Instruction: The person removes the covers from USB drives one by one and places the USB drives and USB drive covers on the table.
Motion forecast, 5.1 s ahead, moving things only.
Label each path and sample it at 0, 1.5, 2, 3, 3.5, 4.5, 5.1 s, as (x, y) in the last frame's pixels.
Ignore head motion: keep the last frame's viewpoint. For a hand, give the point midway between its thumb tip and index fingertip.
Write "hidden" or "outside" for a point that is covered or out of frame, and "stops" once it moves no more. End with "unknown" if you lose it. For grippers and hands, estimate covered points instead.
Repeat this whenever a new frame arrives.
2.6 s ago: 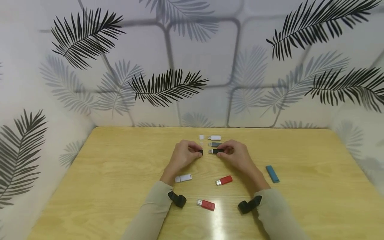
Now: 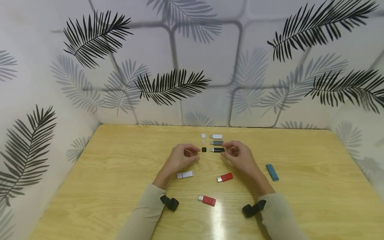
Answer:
white USB drive: (187, 174) (188, 174) (190, 171) (196, 168) (201, 166) (213, 161) (214, 161)
white USB cap: (179, 175) (180, 174) (182, 171) (188, 169) (193, 166) (205, 161) (207, 161)
left hand: (200, 152) (187, 170) (189, 168) (191, 166) (195, 163) (206, 158) (207, 159)
right hand: (221, 148) (203, 158) (197, 164) (199, 166) (203, 165) (214, 160) (216, 159)

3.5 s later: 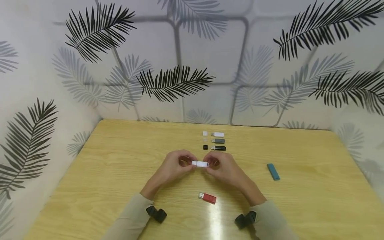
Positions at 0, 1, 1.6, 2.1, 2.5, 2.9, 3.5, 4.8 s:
white USB drive: (202, 164) (214, 159) (215, 159) (214, 161) stops
white USB cap: (194, 163) (207, 159) (208, 159) (207, 161) stops
left hand: (197, 161) (207, 156) (208, 157) (208, 159) stops
right hand: (204, 163) (216, 158) (217, 158) (215, 159) stops

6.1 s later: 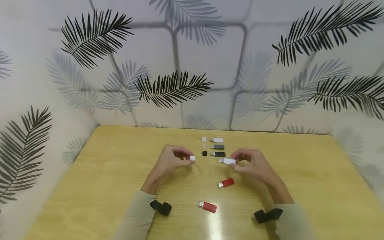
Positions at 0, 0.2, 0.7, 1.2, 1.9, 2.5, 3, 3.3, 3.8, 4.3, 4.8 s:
white USB drive: (228, 161) (226, 161) (225, 159) (221, 161) stops
right hand: (226, 159) (227, 160) (226, 158) (223, 158) (220, 160) (221, 159) (223, 158) (224, 156) (225, 161) (225, 173) (226, 178)

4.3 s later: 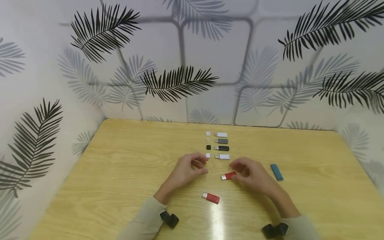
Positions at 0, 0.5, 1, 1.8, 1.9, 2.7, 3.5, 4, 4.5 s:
red USB drive: (230, 175) (229, 176) (230, 175) (229, 171) (229, 171) (225, 169) stops
clear USB cap: (223, 177) (223, 178) (223, 175) (222, 171) (221, 170) (217, 168) stops
left hand: (208, 162) (212, 166) (220, 168) (223, 168) (223, 167) (219, 165) (216, 163) stops

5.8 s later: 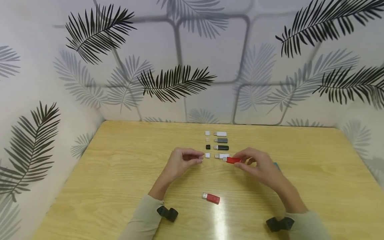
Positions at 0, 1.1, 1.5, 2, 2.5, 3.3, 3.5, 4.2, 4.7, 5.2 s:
red USB drive: (232, 160) (228, 162) (226, 162) (224, 164) stops
clear USB cap: (201, 157) (206, 161) (206, 162) stops
left hand: (203, 155) (207, 158) (208, 159) (209, 160) (209, 160) (208, 160) (208, 160) (207, 159) (207, 163) (204, 177)
right hand: (232, 159) (229, 160) (227, 160) (225, 161) (224, 161) (224, 161) (224, 161) (226, 158) stops

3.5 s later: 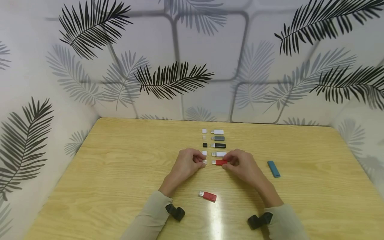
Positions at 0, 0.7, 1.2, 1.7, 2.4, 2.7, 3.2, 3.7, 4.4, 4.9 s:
red USB drive with clear cap: (208, 196) (208, 196) (208, 196) (208, 196) (208, 196) (209, 194) (208, 186) (208, 182) (212, 179) (214, 172)
left hand: (206, 159) (204, 157) (204, 162) (201, 175) (204, 188) (204, 188) (204, 182) (203, 178) (207, 175) (210, 169)
right hand: (222, 159) (223, 157) (224, 157) (226, 157) (221, 166) (217, 168) (212, 175) (211, 179) (212, 177) (215, 170)

